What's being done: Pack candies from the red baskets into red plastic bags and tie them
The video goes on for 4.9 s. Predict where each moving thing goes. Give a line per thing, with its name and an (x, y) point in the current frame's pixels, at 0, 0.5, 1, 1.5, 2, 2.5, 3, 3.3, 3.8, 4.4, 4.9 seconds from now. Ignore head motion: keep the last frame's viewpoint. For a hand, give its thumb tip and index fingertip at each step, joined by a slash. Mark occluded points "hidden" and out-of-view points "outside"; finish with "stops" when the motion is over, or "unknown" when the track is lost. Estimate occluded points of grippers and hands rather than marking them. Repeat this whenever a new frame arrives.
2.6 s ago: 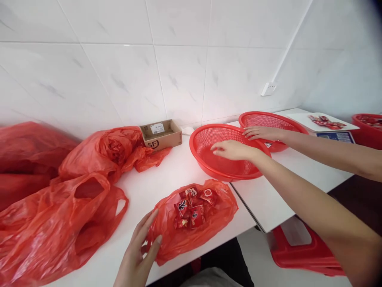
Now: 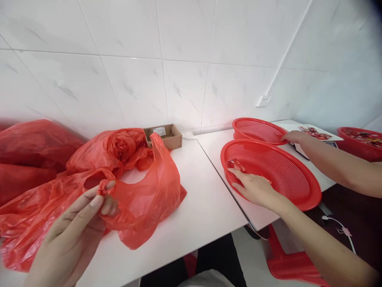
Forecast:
red plastic bag: (150, 198) (146, 203) (140, 205) (173, 204) (167, 218) (165, 210) (169, 209) (170, 210) (166, 210) (178, 203) (175, 192)
red plastic basket: (270, 173) (241, 157) stops
left hand: (103, 198)/(106, 195) (95, 209)/(101, 207) (79, 220)/(79, 216) (120, 209)/(120, 210) (112, 218)/(116, 203) (113, 193)/(102, 162) (119, 182)/(117, 182) (141, 176)/(145, 152) (162, 155)/(159, 176) (150, 177)/(166, 168) (132, 214)/(134, 224)
right hand: (237, 184)/(230, 171) (198, 167)/(196, 157) (180, 195)/(171, 183) (213, 191)/(208, 187) (201, 207)/(199, 185) (223, 165)/(221, 167) (223, 157)/(224, 159) (194, 157)/(188, 149) (167, 166)/(161, 159) (167, 172)/(155, 166) (204, 154)/(206, 162)

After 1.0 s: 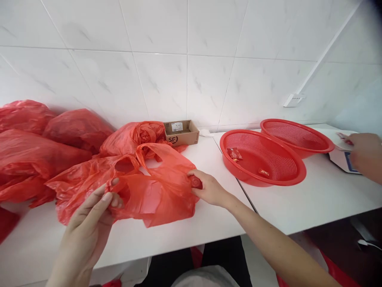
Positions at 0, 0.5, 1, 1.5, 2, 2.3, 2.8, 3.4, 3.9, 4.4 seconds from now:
red plastic bag: (160, 190) (189, 194) (187, 205) (187, 196) (191, 196) (195, 196) (188, 197) (197, 193) (192, 183) (196, 198)
left hand: (114, 194)/(113, 191) (144, 191)/(143, 192) (141, 195)/(144, 183) (145, 173)/(136, 146) (149, 165)/(147, 165) (170, 162)/(173, 140) (187, 145)/(182, 165) (173, 165)/(188, 159) (154, 197)/(155, 206) (185, 189)/(190, 186)
right hand: (195, 187)/(188, 175) (229, 189)/(224, 184) (219, 201)/(218, 180) (247, 162)/(244, 164) (248, 154)/(248, 156) (221, 150)/(215, 141) (191, 157)/(185, 148) (188, 162)/(177, 156) (223, 150)/(225, 159) (204, 174)/(200, 177)

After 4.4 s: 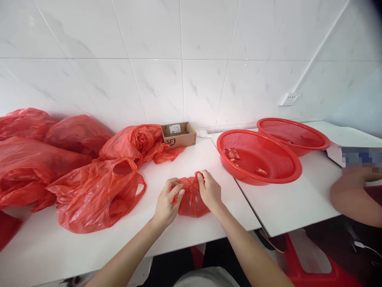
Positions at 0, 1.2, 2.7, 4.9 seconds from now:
red plastic bag: (192, 198) (191, 195) (178, 201) hidden
left hand: (181, 189)/(186, 186) (183, 179)/(186, 174) (146, 189)/(161, 196) outside
right hand: (200, 174)/(196, 177) (198, 179)/(196, 177) (196, 171)/(202, 179) (193, 191)/(195, 194)

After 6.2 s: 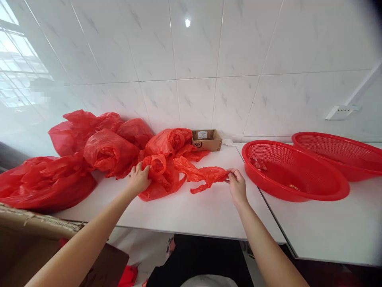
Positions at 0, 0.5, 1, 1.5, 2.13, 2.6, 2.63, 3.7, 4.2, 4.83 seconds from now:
red plastic bag: (204, 175) (215, 193) (217, 203) (203, 188) (214, 176) (214, 177) (214, 177) (216, 190) (215, 185) (214, 179)
red and gold candy packets: (258, 164) (258, 164) (258, 164) (258, 164) (258, 164) (258, 164) (258, 164) (265, 149) (223, 165) (223, 179)
left hand: (151, 175)/(149, 165) (198, 191)/(200, 191) (196, 182)/(197, 183) (194, 178)/(198, 179) (187, 173)/(196, 171) (194, 174)/(196, 164) (194, 174)/(196, 164) (199, 167)/(195, 162) unknown
right hand: (230, 172)/(227, 172) (242, 190)/(239, 189) (250, 198)/(248, 194) (221, 187)/(217, 184) (232, 186)/(228, 175) (231, 190)/(218, 172) (229, 189)/(217, 171) (258, 147)/(267, 148) (223, 172)/(225, 173) (238, 172)/(232, 174)

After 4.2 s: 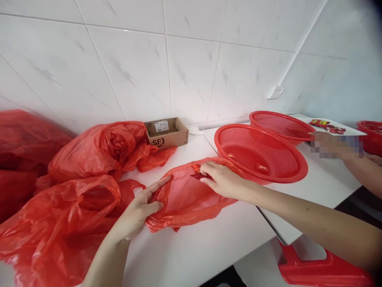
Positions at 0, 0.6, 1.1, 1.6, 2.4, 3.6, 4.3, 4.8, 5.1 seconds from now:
red plastic bag: (195, 206) (192, 199) (199, 197) (196, 194) (196, 197) (195, 195) (195, 196) (196, 195) (192, 196)
red plastic basket: (260, 153) (260, 153) (260, 153) (260, 153) (260, 153) (260, 153) (260, 153) (260, 153) (273, 170)
red and gold candy packets: (198, 170) (203, 193) stops
dark red wrapped candy: hidden hidden hidden (231, 142) (180, 202) stops
right hand: (201, 182)/(205, 184) (219, 176)/(213, 181) (235, 162)/(232, 157) (229, 146)/(226, 143) (229, 156)/(228, 160) unknown

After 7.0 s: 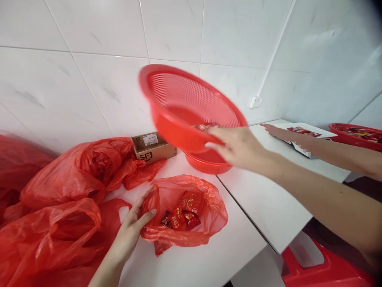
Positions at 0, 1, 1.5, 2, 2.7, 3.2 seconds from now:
red plastic bag: (184, 212) (182, 211) (181, 213) (169, 215) (160, 218) (150, 226)
red plastic basket: (192, 112) (208, 154) (234, 168) stops
left hand: (155, 207)/(150, 186) (150, 202)/(147, 185) (146, 223)/(148, 224) (78, 188)/(77, 197) (72, 186)/(81, 192) (69, 177)/(69, 192)
right hand: (211, 144)/(201, 134) (211, 174)/(206, 171) (202, 194)/(197, 176) (216, 156)/(209, 157) (215, 180)/(218, 183) (201, 160)/(204, 160)

